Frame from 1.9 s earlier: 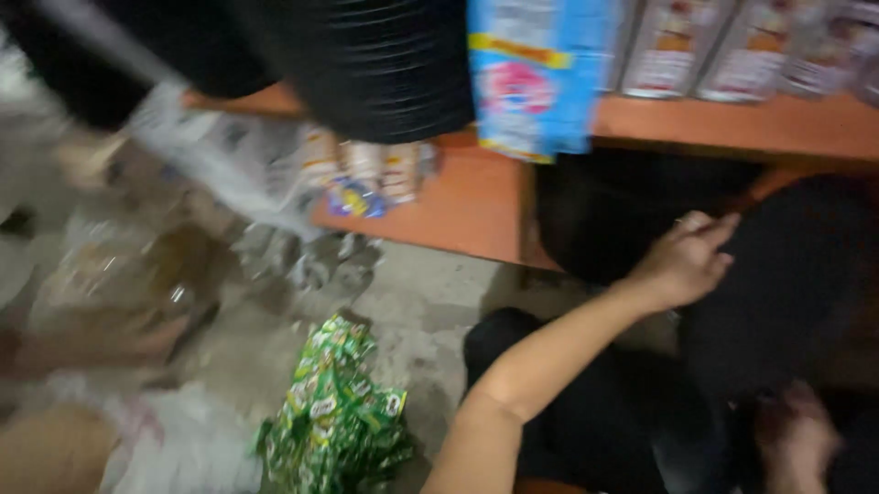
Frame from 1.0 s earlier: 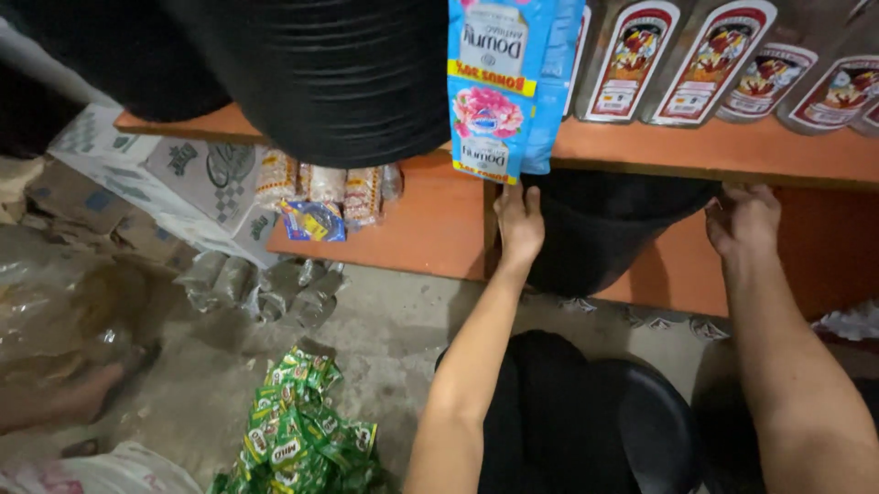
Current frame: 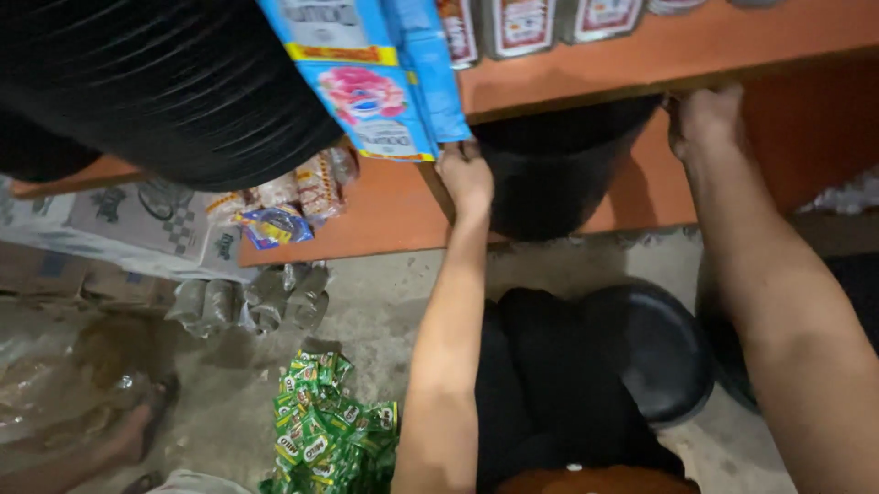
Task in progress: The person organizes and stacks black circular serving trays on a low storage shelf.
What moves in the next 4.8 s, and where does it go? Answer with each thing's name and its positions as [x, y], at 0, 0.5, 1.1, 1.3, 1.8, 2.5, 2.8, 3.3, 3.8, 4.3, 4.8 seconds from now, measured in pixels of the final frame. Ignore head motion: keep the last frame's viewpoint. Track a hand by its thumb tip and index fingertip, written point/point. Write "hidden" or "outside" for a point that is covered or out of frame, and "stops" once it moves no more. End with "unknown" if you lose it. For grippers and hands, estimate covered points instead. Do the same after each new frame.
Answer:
black round tray: [643, 351] [643, 351] [650, 319] [645, 317] [627, 339] [669, 320] [681, 260] [637, 170] [575, 124] [551, 122] [555, 112]
left hand: [467, 135]/[459, 127] [554, 223]/[549, 197] [621, 267]/[610, 259] [621, 281]/[609, 274] [593, 333]/[585, 322] [643, 276]/[644, 270] [638, 243]/[644, 203] [539, 184]/[528, 153] [471, 128]/[461, 121] [453, 128]/[449, 133] [458, 123]/[459, 129]
right hand: [688, 68]/[691, 57] [702, 205]/[697, 190] [671, 387]/[667, 389] [668, 393]/[666, 393] [670, 396]/[659, 403] [684, 394]/[670, 401] [685, 344]/[688, 333] [772, 206]/[779, 185] [701, 88]/[715, 56] [673, 60]/[670, 53] [677, 53]/[681, 42]

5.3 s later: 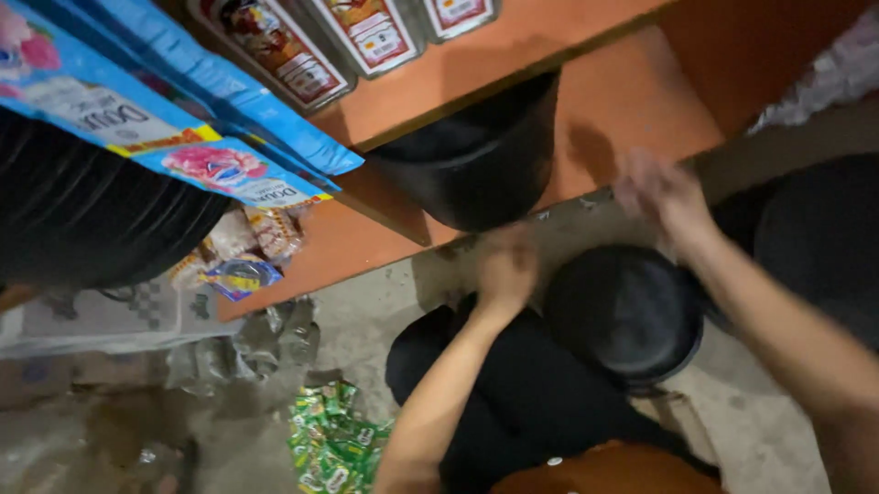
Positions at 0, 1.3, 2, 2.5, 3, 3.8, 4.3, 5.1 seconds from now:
black round tray: [625, 313] [618, 319] [673, 206] [544, 153] [485, 142] [475, 151] stops
black round tray: hidden hidden [630, 347] [630, 347] [630, 347] [630, 347] [620, 328] [612, 330]
left hand: [528, 249]/[518, 237] [589, 282]/[573, 272] [610, 197]/[600, 151] [448, 174]/[424, 154] [428, 163]/[400, 156] [511, 229]/[497, 202] [565, 297]/[549, 281] [557, 317]/[544, 315]
right hand: [641, 183]/[631, 167] [684, 367]/[684, 371] [751, 267]/[751, 263] [694, 110]/[695, 74] [595, 65]/[597, 47] [647, 166]/[641, 144] [674, 363]/[674, 359] [656, 362]/[652, 371]

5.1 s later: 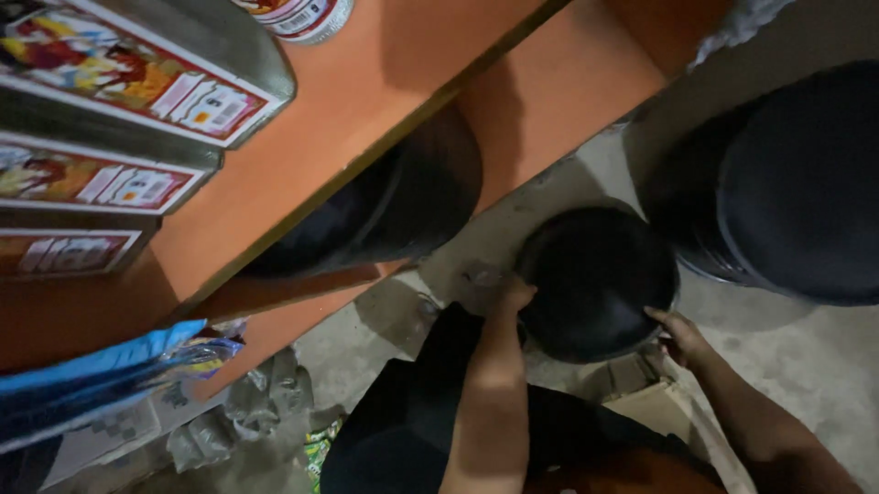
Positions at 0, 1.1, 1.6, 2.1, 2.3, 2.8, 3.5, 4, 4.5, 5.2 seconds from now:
black round tray: [597, 284] [794, 210] [832, 186] [811, 208] [799, 223] [782, 170] [510, 194] [372, 161] [352, 146] [330, 148]
left hand: [538, 286]/[525, 284] [664, 205]/[639, 173] [724, 207]/[684, 168] [709, 205]/[690, 186] [697, 214]/[679, 185] [680, 161]/[666, 134] [428, 273]/[380, 230] [328, 214]/[283, 200] [310, 186]/[272, 183] [592, 185]/[559, 141]
right hand: [650, 305]/[648, 312] [833, 277]/[824, 272] outside outside outside outside [702, 132]/[705, 100] [472, 71]/[470, 29] [441, 69]/[443, 25] [783, 127]/[804, 95]

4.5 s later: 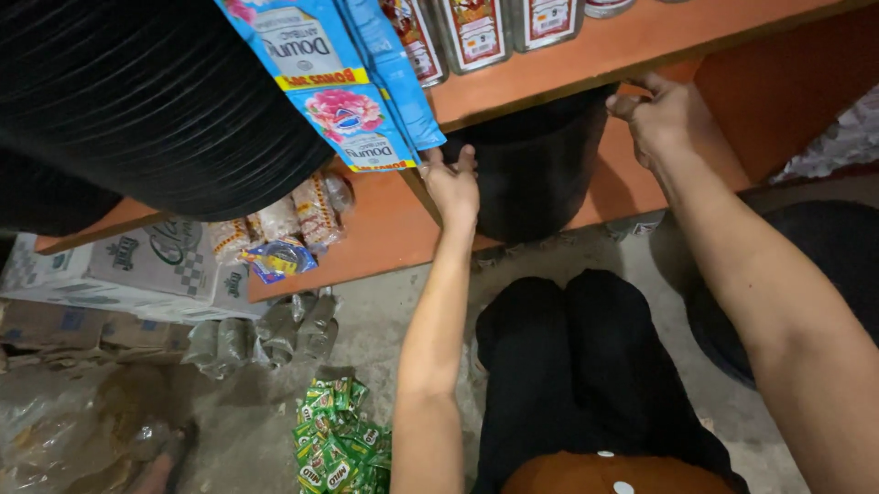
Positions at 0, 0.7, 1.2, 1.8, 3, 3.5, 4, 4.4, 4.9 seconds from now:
black round tray: [824, 268] [824, 268] [808, 286] [805, 283] [567, 136] [526, 128] [521, 129] [521, 124] [515, 116]
left hand: [470, 147]/[439, 136] [689, 227]/[674, 185] [717, 275]/[700, 246] [723, 268]/[710, 240] [468, 184]/[444, 163] [484, 155]/[453, 148] [478, 148]/[435, 143] [491, 151]/[447, 136] [648, 219]/[631, 172]
right hand: [611, 98]/[623, 70] [854, 245]/[876, 226] outside outside [695, 123]/[708, 81] [616, 96]/[618, 91] [605, 112]/[612, 86] [600, 88]/[621, 71] [795, 188]/[797, 171]

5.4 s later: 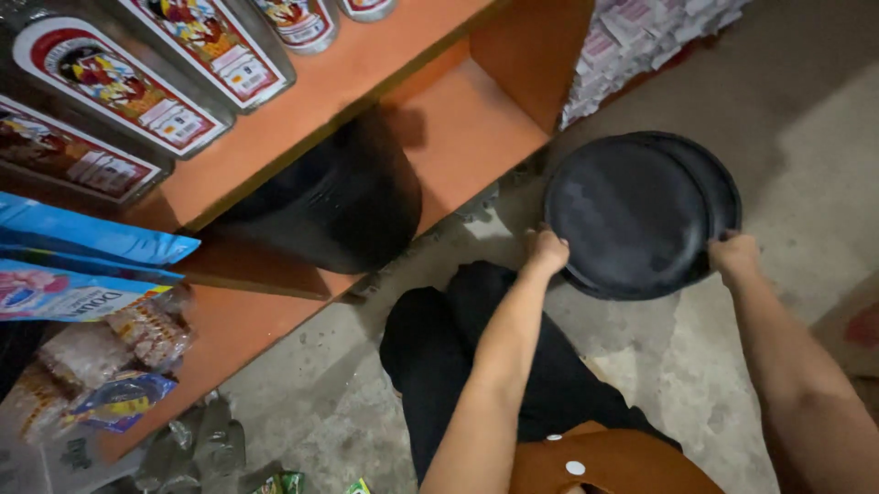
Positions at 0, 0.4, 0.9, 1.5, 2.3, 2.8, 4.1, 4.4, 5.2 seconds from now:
black round tray: [628, 218] [638, 213] [639, 199] [419, 242] [275, 252] [278, 241] [257, 216] stops
black round tray: hidden hidden hidden [600, 275] [600, 275] [600, 275] [600, 275] [646, 236] [624, 213]
left hand: [562, 234]/[539, 217] [567, 227]/[560, 216] [556, 249]/[537, 219] [337, 294]/[311, 265] [252, 311]/[206, 306] [282, 276]/[257, 265] [445, 250]/[400, 231] [589, 247]/[565, 238] [548, 240]/[537, 234]
right hand: [710, 243]/[724, 235] [724, 234]/[735, 240] [719, 213]/[703, 202] [566, 152]/[557, 141] [409, 122]/[403, 105] [391, 127]/[384, 112] [545, 173]/[547, 149] [714, 245]/[728, 248] unknown

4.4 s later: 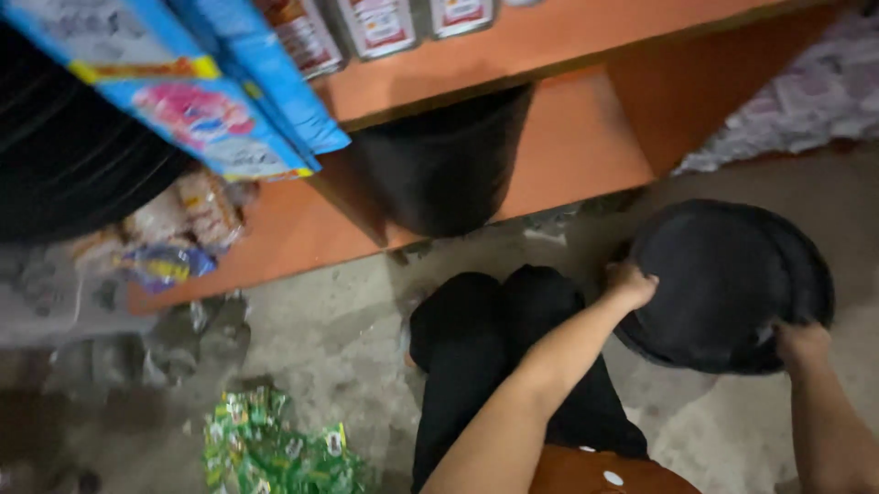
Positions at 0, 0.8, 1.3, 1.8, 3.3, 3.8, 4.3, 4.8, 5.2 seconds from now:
black round tray: [714, 285] [731, 243] [619, 169] [553, 135] [429, 118] [425, 114] [426, 108] [428, 98] [451, 82]
left hand: [653, 276]/[630, 261] [632, 249]/[620, 241] [492, 204]/[476, 162] [408, 161]/[401, 136] [396, 134]/[344, 136] [378, 121]/[338, 134] [378, 112]/[348, 129] [378, 97]/[342, 107] [570, 224]/[546, 204]

